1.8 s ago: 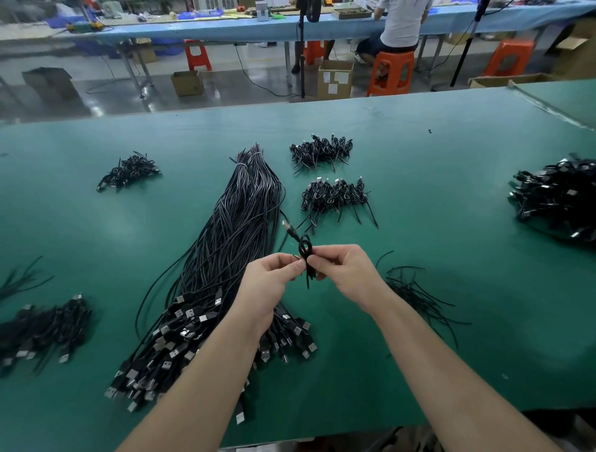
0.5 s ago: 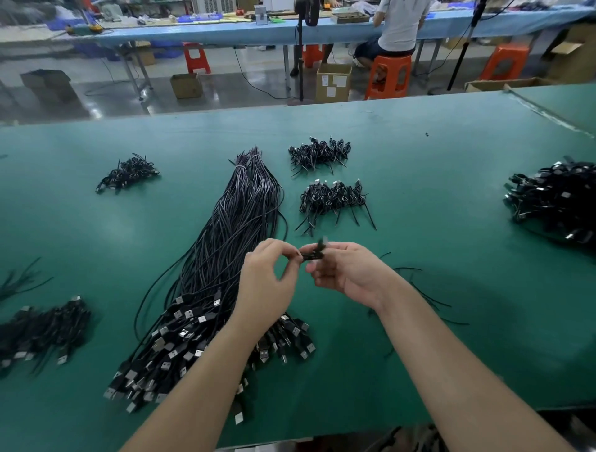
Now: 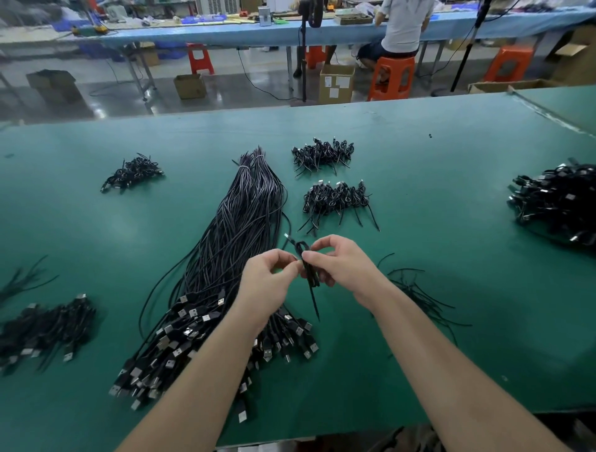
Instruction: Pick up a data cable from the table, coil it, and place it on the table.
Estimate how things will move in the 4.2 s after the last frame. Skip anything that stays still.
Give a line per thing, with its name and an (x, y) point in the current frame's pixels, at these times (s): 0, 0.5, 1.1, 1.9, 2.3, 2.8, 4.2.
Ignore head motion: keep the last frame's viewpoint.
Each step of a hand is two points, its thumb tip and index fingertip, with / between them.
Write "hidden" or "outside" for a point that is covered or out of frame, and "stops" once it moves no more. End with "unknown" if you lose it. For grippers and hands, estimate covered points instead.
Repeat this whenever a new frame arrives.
black USB data cable: (307, 264) (302, 261) (327, 267) (325, 277) (310, 261) (319, 268) (310, 267)
right hand: (303, 252)/(310, 249) (307, 267)/(297, 257) (308, 257)/(311, 260) (311, 259)/(312, 254) (309, 268)/(302, 259) (309, 259)/(314, 263) (311, 269)/(307, 264)

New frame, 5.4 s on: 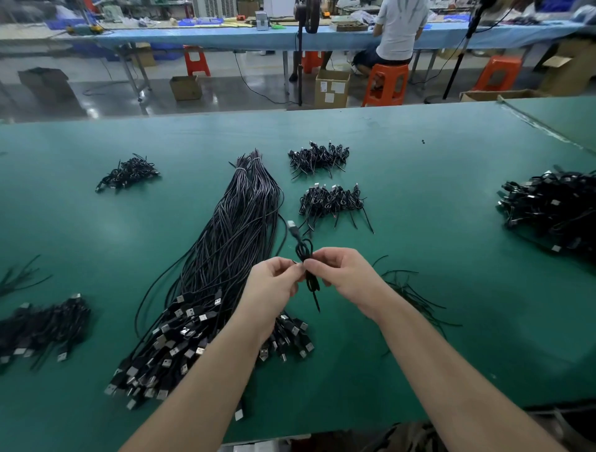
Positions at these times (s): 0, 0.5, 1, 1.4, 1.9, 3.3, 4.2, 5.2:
black USB data cable: (307, 261) (323, 274) (316, 269) (322, 287) (300, 262) (300, 265) (303, 258) (303, 259)
left hand: (300, 266)/(301, 275) (309, 270)/(308, 276) (307, 268)/(307, 275) (302, 277)/(303, 283) (295, 269)/(296, 277) (290, 260)/(290, 268) (293, 260)/(292, 268) (295, 267)/(296, 273)
right hand: (303, 261)/(302, 263) (318, 266)/(306, 268) (311, 265)/(309, 274) (308, 271)/(302, 260) (306, 269)/(297, 266) (320, 254)/(313, 238) (312, 254)/(305, 253) (305, 270)/(302, 263)

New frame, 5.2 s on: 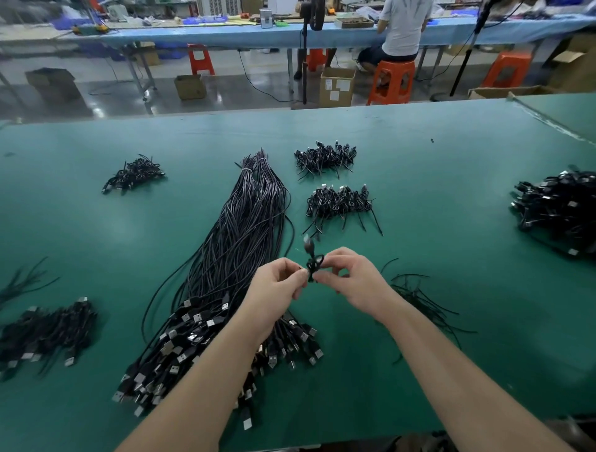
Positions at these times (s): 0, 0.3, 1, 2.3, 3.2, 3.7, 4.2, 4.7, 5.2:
black USB data cable: (313, 264) (315, 269) (347, 224) hidden hidden hidden hidden hidden hidden
black USB data cable: hidden hidden hidden hidden hidden (282, 274) (298, 255) (295, 263) (285, 254)
left hand: (305, 272)/(305, 279) (303, 270)/(303, 276) (260, 264)/(242, 242) (263, 264)/(244, 243) (250, 275)/(236, 256) (251, 279)/(238, 257) (249, 279)/(239, 258) (254, 270)/(258, 255) (275, 242)/(287, 248)
right hand: (314, 275)/(311, 268) (314, 268)/(308, 281) (344, 227)/(349, 222) (323, 210)/(322, 210) (283, 290)/(289, 305) (296, 290)/(299, 300) (322, 282)/(313, 290) (309, 293)/(304, 306) (310, 292)/(306, 304)

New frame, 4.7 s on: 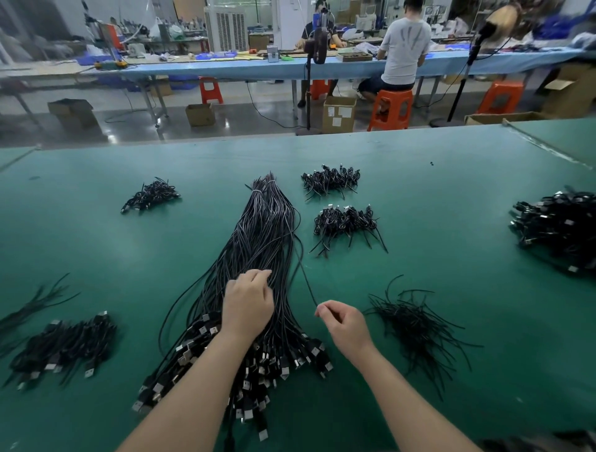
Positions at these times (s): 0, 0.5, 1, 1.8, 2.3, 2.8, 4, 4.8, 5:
black USB data cable: (305, 278) (296, 269) (289, 278) (317, 299) (306, 274) (274, 280) (283, 279) (291, 290) (291, 287)
left hand: (266, 285)/(270, 270) (287, 258)/(298, 263) (271, 251)/(274, 265) (300, 295)/(321, 266) (308, 269)/(318, 272) (206, 224)/(223, 223) (282, 238)/(312, 255) (287, 263)/(305, 266) (286, 262)/(306, 264)
right hand: (319, 307)/(314, 319) (320, 305)/(317, 317) (321, 305)/(318, 317) (319, 298)/(310, 295) (302, 291)/(296, 294) (304, 301)/(307, 319) (292, 278)/(310, 295) (291, 251)/(307, 276) (291, 255)/(301, 278)

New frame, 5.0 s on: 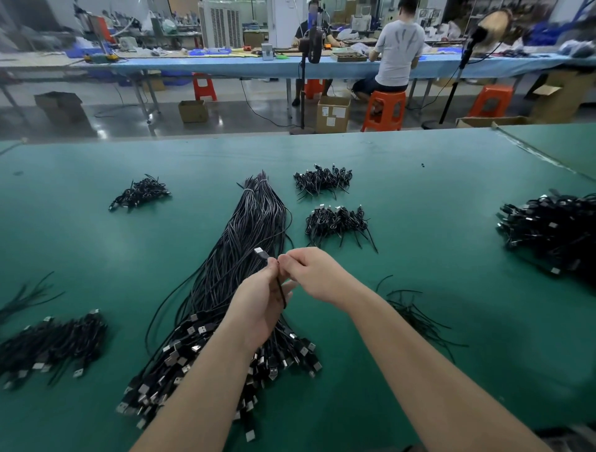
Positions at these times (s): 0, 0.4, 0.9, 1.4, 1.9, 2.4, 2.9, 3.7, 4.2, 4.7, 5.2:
black USB data cable: (280, 287) (269, 270) (267, 274) (284, 292) (280, 283) (268, 264) (257, 257) (282, 269) (269, 260) (269, 258) (276, 268)
left hand: (275, 262)/(296, 264) (257, 250)/(279, 248) (258, 242)/(278, 239) (295, 276)/(313, 288) (282, 272)/(298, 270) (260, 242)/(278, 241) (249, 231)/(271, 227) (284, 267)/(296, 270) (262, 237)/(275, 236) (262, 232)/(271, 231) (273, 244)/(287, 242)
right hand: (280, 255)/(290, 278) (276, 274)/(291, 295) (275, 289)/(287, 310) (287, 270)/(300, 289) (282, 252)/(290, 272) (277, 261)/(289, 285) (278, 272)/(286, 296) (294, 246)/(299, 266) (281, 267)/(285, 289) (284, 271)/(272, 276) (279, 289)/(276, 281)

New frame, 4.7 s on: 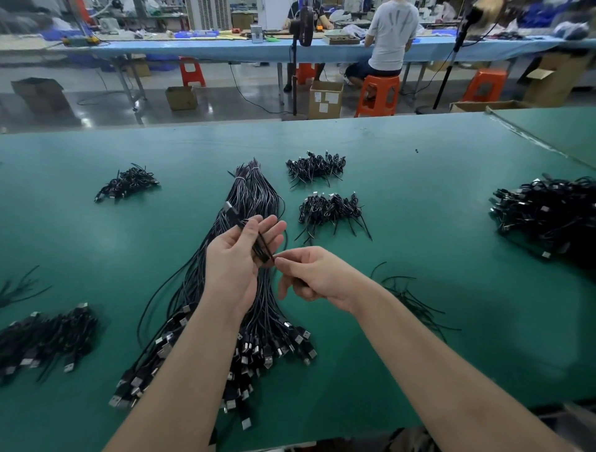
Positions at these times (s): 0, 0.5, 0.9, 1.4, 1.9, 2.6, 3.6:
black USB data cable: (261, 247) (269, 257) (275, 254) (284, 255) (290, 268) (289, 275) (283, 274)
left hand: (253, 220)/(263, 219) (264, 233)/(279, 230) (275, 244)/(291, 248) (286, 246)/(303, 251) (292, 257)/(309, 264) (290, 271)/(300, 280) (282, 265)/(293, 271)
right hand: (276, 260)/(264, 265) (272, 278)/(268, 270) (270, 282)/(275, 276) (280, 272)/(277, 263) (279, 287)/(290, 283) (293, 294)/(298, 289) (277, 283)/(288, 288)

